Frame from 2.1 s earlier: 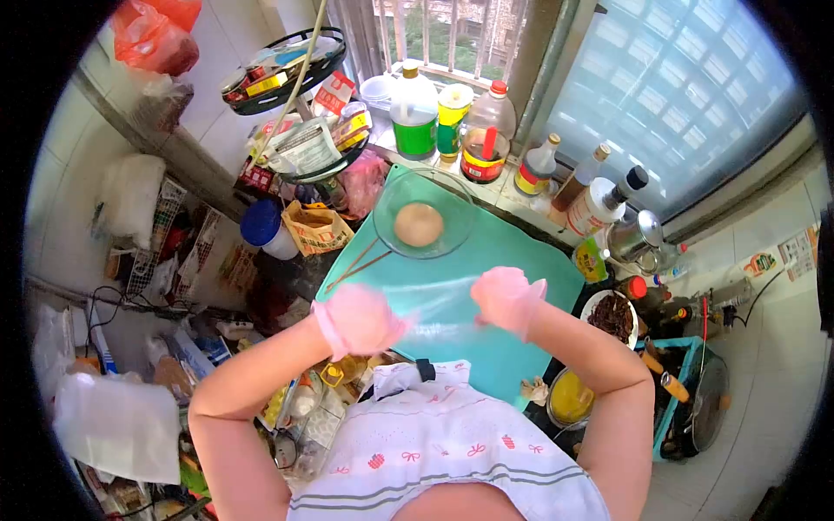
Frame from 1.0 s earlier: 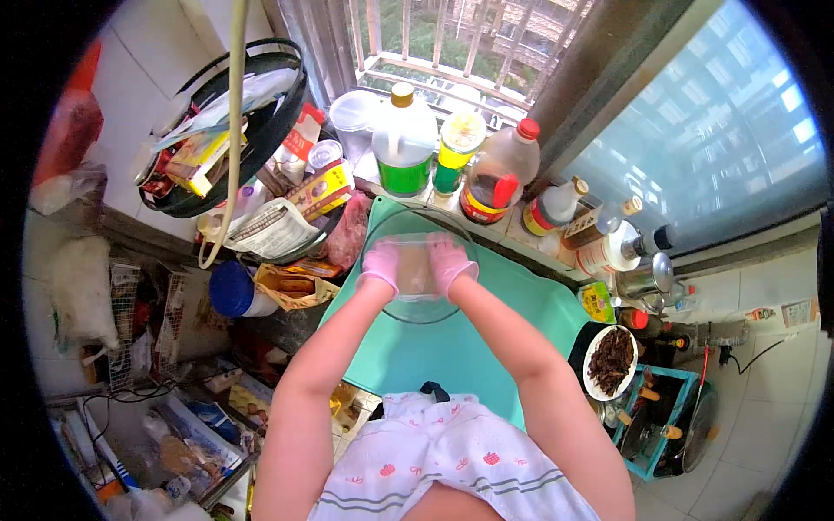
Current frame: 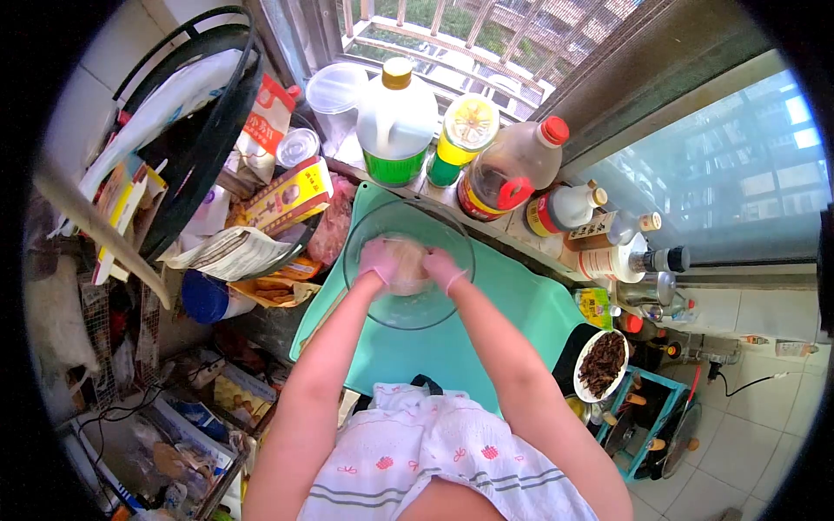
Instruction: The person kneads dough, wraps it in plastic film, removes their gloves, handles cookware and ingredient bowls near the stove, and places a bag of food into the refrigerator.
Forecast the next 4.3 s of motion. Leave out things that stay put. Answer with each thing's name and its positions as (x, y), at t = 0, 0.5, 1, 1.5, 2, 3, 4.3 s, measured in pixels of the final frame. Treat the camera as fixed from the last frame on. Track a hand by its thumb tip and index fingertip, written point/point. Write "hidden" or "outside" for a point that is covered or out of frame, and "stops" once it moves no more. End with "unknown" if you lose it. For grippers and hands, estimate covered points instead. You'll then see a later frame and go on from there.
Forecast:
dough ball: (405, 266) (408, 268) (419, 290) (489, 413) (525, 438) (531, 467) (439, 475)
clear plastic film: (405, 266) (408, 268) (419, 290) (489, 412) (524, 435) (532, 466) (439, 473)
left hand: (399, 251)/(387, 242) (391, 277)/(391, 262) (400, 275)/(415, 250) (504, 411)/(511, 385) (527, 492)/(525, 487) (545, 461)/(548, 427) (426, 498)/(443, 499)
right hand: (416, 260)/(420, 253) (408, 282)/(418, 255) (421, 295)/(421, 265) (513, 367)/(478, 347) (531, 422)/(497, 405) (589, 446)/(534, 434) (500, 452)/(429, 449)

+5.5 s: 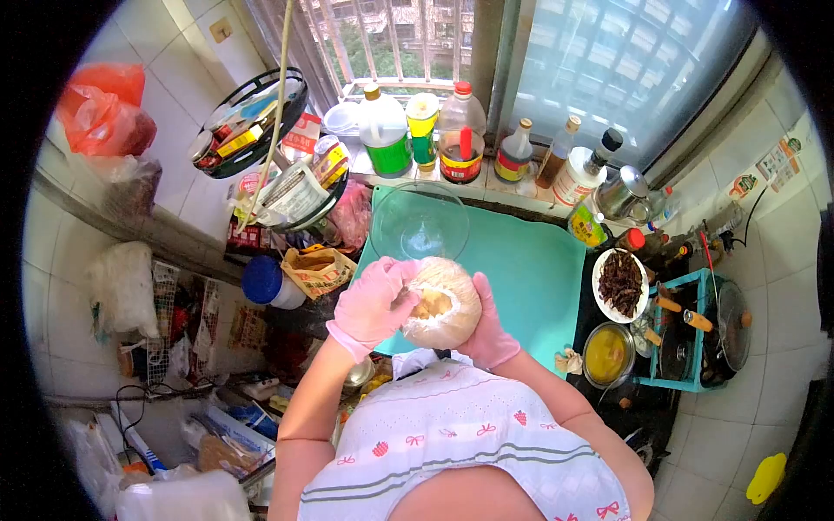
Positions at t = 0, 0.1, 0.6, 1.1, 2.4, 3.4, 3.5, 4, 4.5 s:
dough ball: (439, 302) (439, 303) (453, 303) (451, 319) (441, 346) (445, 333) (442, 334) (432, 340) (427, 352)
clear plastic film: (440, 302) (440, 303) (453, 303) (451, 320) (442, 348) (446, 335) (444, 337) (432, 338) (428, 352)
left hand: (414, 297)/(414, 275) (410, 289)/(406, 277) (448, 345)/(442, 325) (445, 368)/(433, 358) (432, 355)/(445, 350) (438, 349)/(432, 326) (432, 342)/(424, 330) (408, 363)/(390, 291) (423, 365)/(416, 339)

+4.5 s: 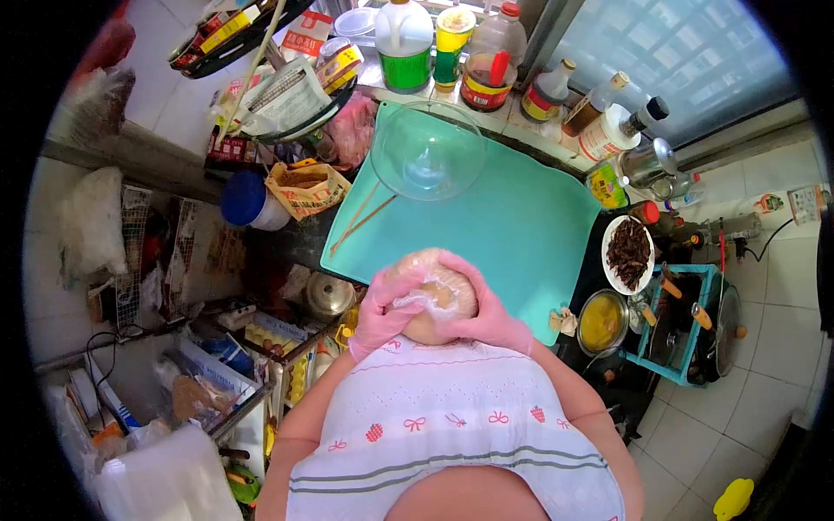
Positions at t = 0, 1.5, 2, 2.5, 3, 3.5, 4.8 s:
dough ball: (431, 298) (431, 309) (469, 296) (485, 296) (477, 283) (427, 237) (423, 159)
clear plastic film: (433, 298) (430, 307) (467, 297) (483, 296) (475, 283) (427, 237) (423, 159)
left hand: (423, 312)/(418, 281) (421, 286)/(418, 258) (458, 284)/(452, 247) (476, 302)/(479, 288) (488, 291)/(472, 235) (383, 215)/(415, 216) (424, 241)/(404, 257)
right hand: (444, 328)/(447, 259) (442, 296)/(439, 283) (513, 255)/(450, 256) (536, 257)/(470, 249) (507, 243)/(456, 243) (472, 205)/(431, 214) (471, 267)/(485, 280)

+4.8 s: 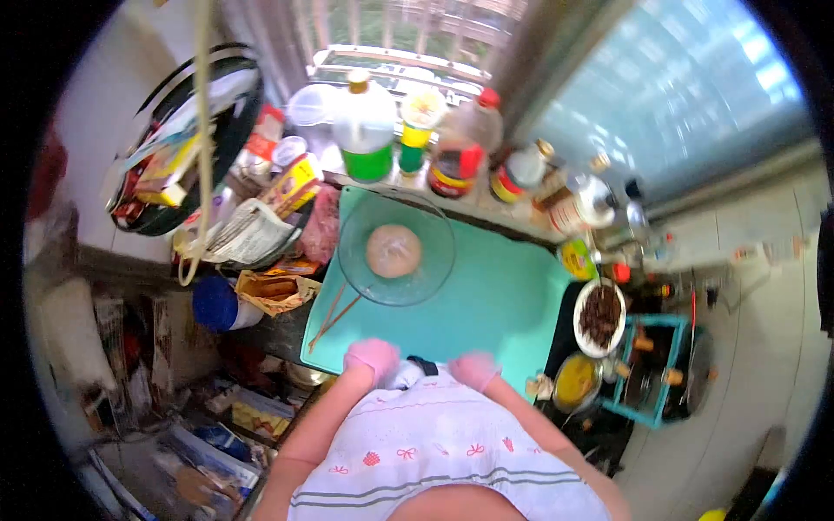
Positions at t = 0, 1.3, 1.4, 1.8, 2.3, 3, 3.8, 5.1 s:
crumpled paper towel: (540, 387) (531, 386) (519, 387) (360, 467) (317, 513) outside hidden hidden
left hand: (403, 350)/(384, 363) (460, 422)/(446, 418) (443, 428)/(432, 424) (337, 476)/(351, 462) (296, 517)/(298, 504) outside outside outside
right hand: (448, 364)/(462, 371) (533, 386)/(536, 384) (519, 388)/(524, 386) (364, 472)/(351, 461) (322, 504)/(316, 502) outside outside outside

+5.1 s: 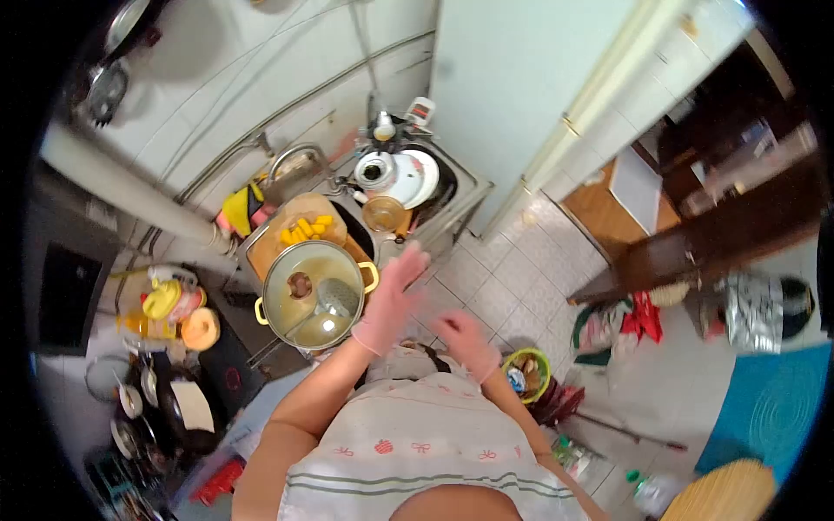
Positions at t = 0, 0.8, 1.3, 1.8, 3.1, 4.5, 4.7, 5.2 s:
left hand: (394, 260)/(416, 249) (304, 374)/(311, 354) (298, 435)/(302, 416) (266, 420)/(278, 401) outside outside outside outside
right hand: (435, 326)/(436, 325) (305, 301)/(293, 291) (359, 260)/(359, 250) (364, 262)/(366, 262) outside outside outside outside

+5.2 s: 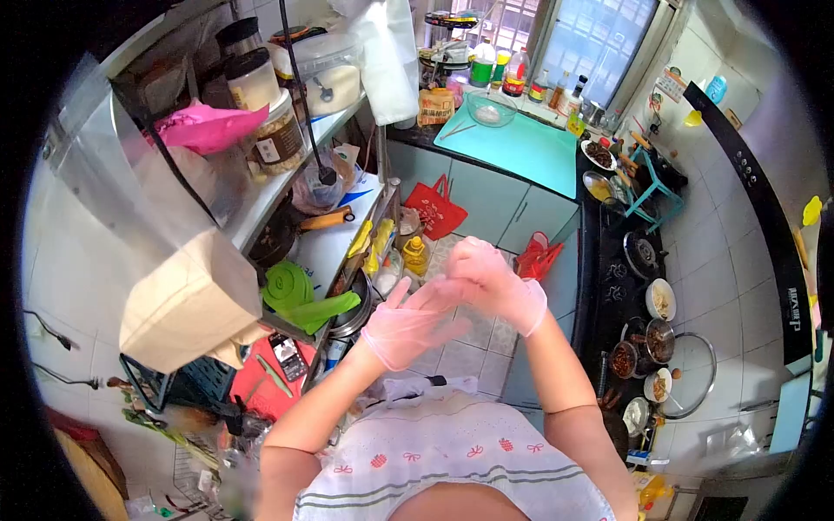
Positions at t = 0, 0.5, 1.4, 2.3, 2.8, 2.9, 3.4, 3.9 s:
pink disposable glove: hidden hidden hidden (550, 81) (550, 114) (567, 109) stops
left hand: (441, 331)/(466, 300) (440, 311)/(456, 272) (533, 203)/(537, 180) (504, 153)/(518, 141) (522, 133)/(529, 123) (544, 125)/(545, 114) (547, 114)/(547, 109) (542, 112)/(543, 105)
right hand: (453, 282)/(454, 275) (435, 262)/(443, 257) (526, 183)/(512, 185) (551, 114)/(545, 120) (559, 127)/(566, 137) (559, 118)/(557, 126) (543, 113)/(537, 112) (551, 98)/(548, 97)

